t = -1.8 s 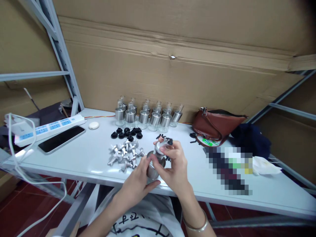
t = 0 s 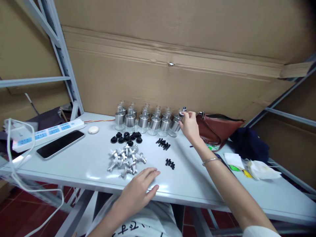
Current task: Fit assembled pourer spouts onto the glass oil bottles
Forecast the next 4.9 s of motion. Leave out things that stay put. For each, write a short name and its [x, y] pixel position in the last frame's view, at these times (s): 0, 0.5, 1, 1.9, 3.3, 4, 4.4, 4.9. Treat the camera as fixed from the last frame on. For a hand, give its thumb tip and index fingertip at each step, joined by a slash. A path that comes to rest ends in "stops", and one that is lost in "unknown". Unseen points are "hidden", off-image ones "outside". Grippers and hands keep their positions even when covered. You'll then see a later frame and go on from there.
silver pourer spout: [142, 158] [142, 158] [144, 159] [152, 168] [150, 169] [150, 172] [150, 171] [152, 174]
small black spout plug: hidden hidden hidden hidden [171, 167] [157, 164] [156, 164] [158, 167]
left hand: [155, 185]/[161, 173] [155, 184]/[161, 179] [154, 182]/[158, 183] [147, 171]/[150, 166] [147, 174]/[148, 167] [148, 174]/[149, 169] [148, 174]/[150, 169] [151, 179]/[152, 169]
right hand: [180, 121]/[180, 113] [150, 158]/[146, 154] [147, 158]/[144, 159] [152, 174]/[154, 170] [171, 168]/[172, 169] [157, 164]/[153, 159] [157, 165]/[152, 161] [160, 164]/[151, 168]

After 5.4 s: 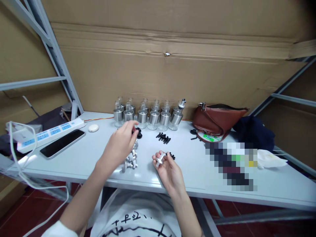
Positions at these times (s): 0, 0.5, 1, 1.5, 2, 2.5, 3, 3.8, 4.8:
silver pourer spout: [160, 159] [162, 158] [164, 159] [162, 164] [158, 165] [154, 167] [150, 159] [151, 159] [150, 163]
small black spout plug: [166, 154] [169, 154] [175, 158] [172, 165] [167, 166] [165, 171] hidden hidden hidden
black ribbed stopper: hidden [134, 132] [154, 163] [153, 166] [150, 166] [147, 167] [147, 160] [150, 164] [149, 167]
left hand: [136, 132]/[139, 127] [136, 130]/[136, 130] [152, 163]/[153, 160] [151, 169]/[148, 165] [149, 167]/[145, 166] [148, 168]/[143, 168] [145, 164]/[144, 163] [147, 167]/[150, 159] [148, 169]/[147, 168]
right hand: [166, 151]/[162, 154] [170, 149]/[161, 150] [172, 152]/[165, 151] [167, 160]/[164, 161] [160, 163]/[157, 163] [158, 167]/[154, 167] [150, 164]/[150, 157] [150, 169]/[151, 158] [149, 171]/[150, 164]

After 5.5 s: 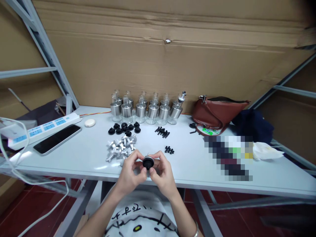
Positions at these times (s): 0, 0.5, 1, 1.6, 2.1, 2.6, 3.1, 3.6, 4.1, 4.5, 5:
small black spout plug: hidden hidden [140, 146] [141, 145] [141, 146] [142, 146] [150, 154] [149, 154] [147, 153] hidden hidden
black ribbed stopper: [148, 163] [148, 165] [146, 159] [145, 159] [144, 160] [141, 161] [144, 169] [146, 170] [146, 169] [145, 169] [143, 170]
black spout lever: hidden hidden hidden [165, 135] [165, 135] [161, 133] [155, 149] [154, 148] [150, 153] [150, 153] [149, 155]
left hand: [146, 168]/[144, 164] [146, 168]/[143, 166] [144, 161]/[144, 154] [146, 161]/[149, 155] [146, 161]/[148, 156] [144, 160]/[141, 150] [148, 171]/[146, 149] [149, 172]/[146, 148] [149, 170]/[145, 147] [148, 169]/[150, 149] [146, 171]/[148, 152]
right hand: [147, 168]/[150, 161] [146, 170]/[151, 165] [147, 160]/[146, 152] [167, 143]/[163, 138] [166, 132]/[165, 133] [162, 134]/[159, 130] [158, 152]/[156, 150] [159, 153]/[154, 148] [157, 159]/[153, 157] [155, 161]/[152, 157] [149, 166]/[149, 159]

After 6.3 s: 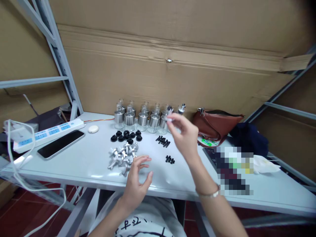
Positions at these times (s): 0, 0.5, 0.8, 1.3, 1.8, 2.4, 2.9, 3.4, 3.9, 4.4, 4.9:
steel-sleeved glass oil bottle: [164, 124] [164, 124] [164, 124] [163, 123] [165, 115] [151, 164] [154, 163] stops
silver pourer spout: [169, 115] hidden hidden hidden hidden [145, 141] [166, 138] [160, 138] [161, 142] [162, 145] [161, 146]
black ribbed stopper: hidden hidden [161, 112] [161, 110] [169, 96] [151, 142] [168, 144] [160, 144] [160, 148] hidden hidden
black spout lever: [170, 109] hidden hidden hidden hidden hidden [164, 127] [163, 127] [164, 132] [165, 138] [163, 139]
left hand: [148, 170]/[148, 159] [149, 172]/[153, 165] [148, 172]/[153, 166] [150, 174]/[155, 170] [150, 173]/[154, 167] [155, 174]/[147, 152] [156, 175]/[149, 153] [156, 175]/[149, 153] [155, 175]/[149, 153] [157, 181]/[160, 159] [154, 181]/[155, 155]
right hand: [169, 122]/[165, 119] [165, 111]/[165, 108] [165, 113]/[164, 108] [159, 114]/[160, 111] [169, 98]/[169, 95] [152, 147]/[148, 142] [166, 141]/[167, 135] [162, 144]/[164, 137] [153, 151]/[156, 143] [144, 158]/[155, 145] [148, 155]/[155, 148]

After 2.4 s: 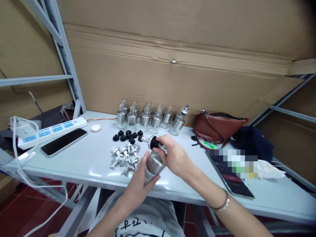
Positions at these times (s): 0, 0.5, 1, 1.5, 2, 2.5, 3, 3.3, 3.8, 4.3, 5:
steel-sleeved glass oil bottle: [154, 165] [156, 164] [156, 164] [155, 165] [157, 164] [157, 164] [167, 161] [175, 123] [171, 125] [167, 124] [167, 123]
silver pourer spout: [148, 142] [170, 139] [164, 139] [165, 144] [165, 146] [164, 147] [182, 138] [185, 104] [176, 110] [171, 111] [172, 109]
black ribbed stopper: [155, 143] [172, 145] [163, 146] [163, 149] hidden hidden hidden hidden hidden hidden hidden
black spout lever: hidden [169, 128] [167, 129] [168, 133] [169, 140] [167, 140] [181, 111] [187, 98] [176, 106] [173, 106] [173, 105]
left hand: [157, 175]/[149, 152] [158, 176]/[151, 153] [158, 176]/[152, 154] [157, 176]/[151, 154] [159, 182]/[162, 160] [155, 182]/[157, 156] [160, 182]/[149, 153] [158, 179]/[160, 163] [157, 180]/[163, 169] [157, 182]/[164, 173] [157, 182]/[164, 178]
right hand: [155, 148]/[151, 143] [170, 143]/[171, 137] [165, 145]/[167, 138] [156, 152]/[160, 144] [147, 159]/[158, 147] [151, 156]/[159, 149] [173, 146]/[177, 136] [178, 110]/[178, 104] [169, 113]/[168, 109] [167, 118]/[166, 111] [140, 146]/[138, 147]

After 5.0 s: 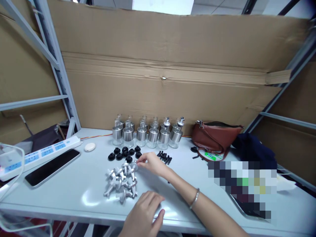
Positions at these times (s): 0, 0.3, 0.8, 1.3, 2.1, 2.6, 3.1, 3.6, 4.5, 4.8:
silver pourer spout: [134, 166] [134, 166] [151, 173] [158, 188] [157, 187] [156, 188] [158, 188] [158, 190] [159, 187] [162, 189]
small black spout plug: hidden hidden hidden hidden [177, 184] [161, 180] [164, 181] [164, 181] [162, 178] [168, 181]
left hand: [159, 210]/[167, 204] [159, 209]/[167, 204] [146, 192]/[141, 180] [156, 201]/[158, 188] [154, 200]/[155, 188] [154, 199]/[156, 188] [155, 199]/[158, 186] [154, 199]/[158, 185] [157, 205]/[160, 190] [122, 147]/[124, 139]
right hand: [137, 165]/[136, 166] [136, 167]/[134, 168] [154, 179]/[152, 177] [162, 193]/[157, 191] [179, 187]/[176, 186] [163, 181]/[159, 178] [166, 183]/[166, 181] [166, 184]/[167, 180] [156, 195]/[163, 180] [157, 194]/[170, 188]

